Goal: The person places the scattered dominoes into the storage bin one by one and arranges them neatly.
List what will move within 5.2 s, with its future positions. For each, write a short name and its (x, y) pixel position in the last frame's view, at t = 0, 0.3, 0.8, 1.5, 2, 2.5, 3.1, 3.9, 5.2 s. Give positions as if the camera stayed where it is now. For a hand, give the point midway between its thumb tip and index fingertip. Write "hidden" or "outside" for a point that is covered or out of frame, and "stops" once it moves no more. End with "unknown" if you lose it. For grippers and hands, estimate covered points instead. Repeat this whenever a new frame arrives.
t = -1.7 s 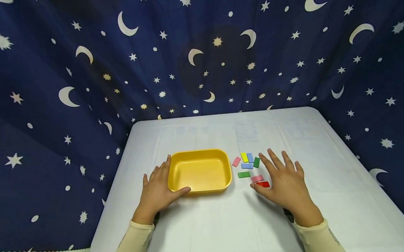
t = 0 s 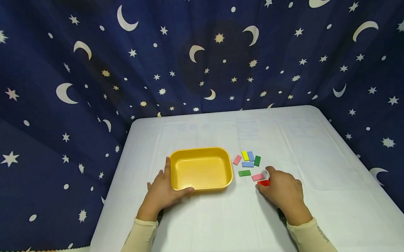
red domino: (264, 183) (264, 184) (262, 178) (213, 162) (186, 164) (179, 164) (178, 167) (179, 168) (183, 167)
right hand: (270, 179) (271, 178) (268, 173) (217, 161) (191, 161) (183, 163) (184, 166) (184, 166) (247, 157)

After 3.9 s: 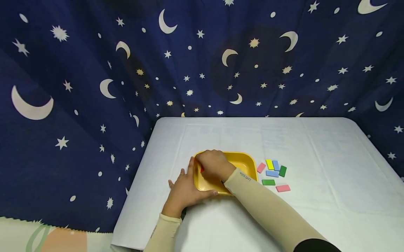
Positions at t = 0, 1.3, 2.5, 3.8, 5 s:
right hand: (207, 168) (275, 166) (292, 173) (289, 182) (294, 187)

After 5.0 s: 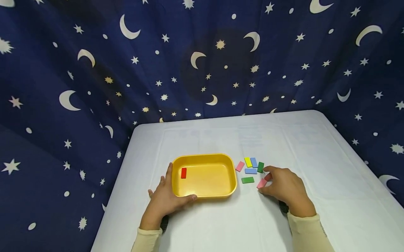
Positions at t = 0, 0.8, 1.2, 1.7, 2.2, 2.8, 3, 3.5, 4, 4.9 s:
pink domino: (263, 183) (259, 178) (243, 164) (218, 157) (199, 156) (184, 160) (182, 165) (185, 172) stops
right hand: (269, 182) (265, 175) (249, 163) (224, 155) (205, 155) (189, 161) (187, 164) (190, 169) stops

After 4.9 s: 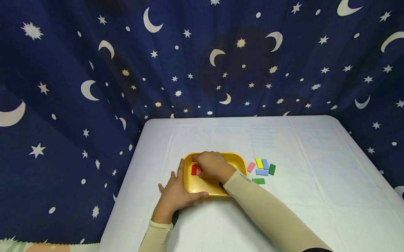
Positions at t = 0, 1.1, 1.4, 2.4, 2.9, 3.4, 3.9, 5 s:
right hand: (204, 169) (203, 169) (205, 167) (263, 164) (285, 163) (286, 165) (285, 166) (279, 170)

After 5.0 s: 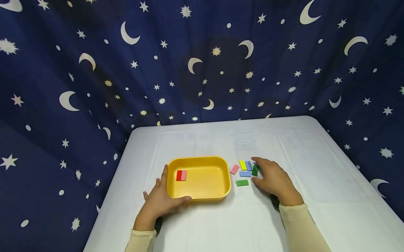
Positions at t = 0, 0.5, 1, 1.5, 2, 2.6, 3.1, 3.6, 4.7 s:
dark green domino: (255, 170) (255, 170) (255, 170) (255, 170) (255, 171) (255, 171) (256, 169) (248, 161) (190, 157)
right hand: (260, 169) (260, 170) (260, 170) (260, 171) (261, 171) (262, 171) (263, 168) (253, 160) (195, 157)

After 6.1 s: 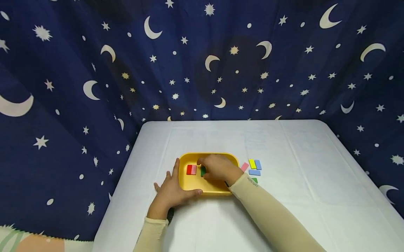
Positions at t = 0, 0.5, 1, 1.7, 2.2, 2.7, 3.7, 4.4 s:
right hand: (207, 172) (207, 172) (206, 174) (205, 173) (220, 164) (249, 162) (263, 164) (268, 163)

